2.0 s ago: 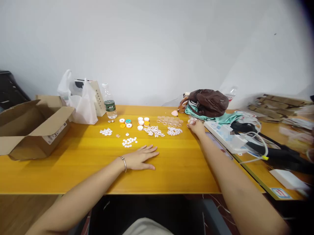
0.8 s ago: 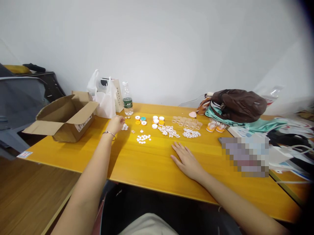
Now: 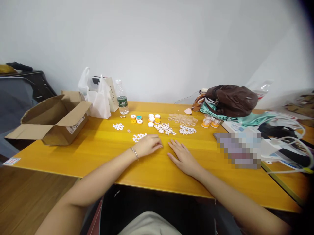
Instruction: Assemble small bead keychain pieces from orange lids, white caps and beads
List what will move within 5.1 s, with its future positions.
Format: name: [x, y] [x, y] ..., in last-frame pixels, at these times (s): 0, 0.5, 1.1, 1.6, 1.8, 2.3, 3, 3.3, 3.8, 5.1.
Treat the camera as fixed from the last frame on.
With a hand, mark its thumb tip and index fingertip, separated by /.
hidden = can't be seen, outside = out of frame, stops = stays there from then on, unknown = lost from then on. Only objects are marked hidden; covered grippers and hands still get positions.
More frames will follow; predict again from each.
small white disc: [149, 140] [160, 151] [160, 151] hidden hidden hidden hidden hidden hidden hidden
round orange lid: [133, 121] [134, 121] [135, 122] [162, 148] stops
left hand: [161, 145]/[160, 145] [142, 126]/[143, 126] [133, 121]/[134, 122] [156, 147]/[159, 149] [157, 148]/[159, 149] [157, 150]/[159, 151] [129, 130]/[130, 130] [129, 131]/[130, 132] [129, 130]/[130, 132] [161, 144]/[160, 146]

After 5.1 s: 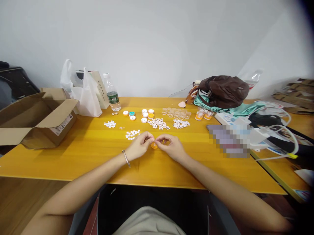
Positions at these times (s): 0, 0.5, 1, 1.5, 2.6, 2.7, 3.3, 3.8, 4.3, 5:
round orange lid: [155, 146] [155, 146] [155, 144] [155, 145] [155, 146] [155, 147] [155, 148] [155, 150] [155, 153] [155, 153]
small white gear: [154, 140] [156, 140] hidden hidden [155, 146] [155, 146] [155, 148] [155, 149] hidden hidden
left hand: [154, 139]/[153, 141] [154, 142]/[157, 141] [154, 144]/[155, 144] [155, 144]/[156, 145] [153, 149]/[157, 144] [153, 149]/[157, 145] [152, 150]/[155, 148] [150, 153]/[156, 151] [150, 154]/[156, 153] [150, 157]/[155, 155]
right hand: [156, 142]/[156, 142] [157, 141]/[157, 142] [158, 146]/[158, 141] [156, 148]/[155, 143] [157, 151]/[156, 140] [157, 150]/[156, 141] [157, 151]/[156, 146] [157, 154]/[155, 149] [159, 155]/[155, 153] [160, 157]/[156, 157]

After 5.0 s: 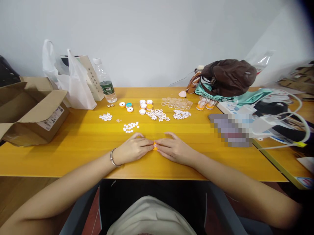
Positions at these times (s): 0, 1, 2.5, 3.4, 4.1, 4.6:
left hand: [149, 150]/[155, 148] [134, 132]/[133, 130] [148, 151]/[153, 152] [131, 133]/[131, 133] [132, 131]/[133, 133] [152, 142]/[155, 140]
right hand: [161, 150]/[156, 150] [159, 151]/[156, 145] [158, 152]/[154, 146] [157, 151]/[155, 146] [160, 141]/[159, 137] [158, 141]/[155, 140]

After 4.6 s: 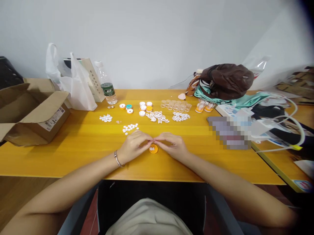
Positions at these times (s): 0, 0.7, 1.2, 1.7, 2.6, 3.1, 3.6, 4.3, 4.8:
round orange lid: [154, 149] [153, 149] [153, 149] [153, 148] [153, 141] [151, 140] [152, 138] [154, 137] [156, 134]
small white gear: [154, 148] [153, 148] [152, 149] [152, 148] [153, 141] [151, 140] [152, 138] [154, 137] [156, 134]
small white round piece: [151, 149] [151, 148] [151, 149] [150, 148] [153, 138] [151, 137] [153, 136] [154, 134] [157, 132]
small white round piece: [154, 140] [156, 149] [155, 149] [154, 150] [153, 144] [151, 142] [152, 141] [154, 139] [156, 137]
round white cap: [142, 114] [142, 114] [142, 114] [142, 114] [142, 114] [142, 114] [143, 113] [143, 119] [148, 128]
left hand: [151, 143]/[154, 142] [154, 154]/[156, 146] [154, 155]/[156, 146] [152, 154]/[156, 146] [153, 139]/[155, 138] [151, 137]/[149, 134] [141, 116]/[142, 116] [140, 119]/[139, 120] [146, 131]/[150, 121]
right hand: [157, 143]/[154, 141] [160, 151]/[156, 151] [160, 151]/[155, 151] [160, 152]/[156, 152] [154, 144]/[157, 138] [151, 145]/[150, 134] [153, 144]/[152, 134] [154, 143]/[154, 132] [157, 141]/[157, 131]

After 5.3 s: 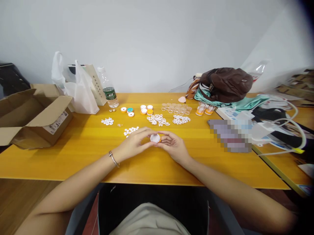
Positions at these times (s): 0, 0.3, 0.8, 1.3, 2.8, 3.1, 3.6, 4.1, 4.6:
round white cap: [155, 138] [155, 139] [154, 140] [153, 142] [153, 146] stops
white perforated wheel: hidden hidden hidden hidden [179, 121] [166, 127] [162, 130] [160, 131] [155, 131]
left hand: [155, 144]/[159, 135] [154, 144]/[158, 135] [155, 145]/[159, 137] [154, 146]/[159, 139] [152, 141]/[152, 136] [148, 128]/[149, 128] [154, 126]/[154, 127] [148, 134]/[146, 134] [143, 134]/[145, 131]
right hand: [157, 144]/[158, 134] [157, 144]/[158, 135] [156, 145]/[156, 137] [157, 141]/[155, 139] [177, 122]/[179, 123] [167, 129]/[172, 128] [163, 133]/[167, 132] [162, 134]/[162, 127] [156, 136]/[156, 130]

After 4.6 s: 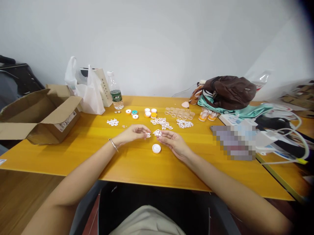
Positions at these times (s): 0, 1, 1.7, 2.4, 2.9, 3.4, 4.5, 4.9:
white perforated wheel: [159, 134] [155, 141] [155, 141] [155, 142] [159, 135] [159, 136] [157, 138] [164, 131]
left hand: [148, 136]/[150, 133] [153, 140]/[156, 138] [153, 142]/[159, 139] [154, 143]/[159, 140] [158, 138]/[158, 136] [158, 137]/[157, 138] [157, 139]/[156, 137] [153, 135]/[159, 129]
right hand: [160, 139]/[160, 133] [157, 145]/[157, 139] [157, 146]/[158, 140] [159, 143]/[159, 140] [163, 138]/[163, 136] [161, 139]/[162, 139] [159, 142]/[158, 141] [165, 136]/[166, 135]

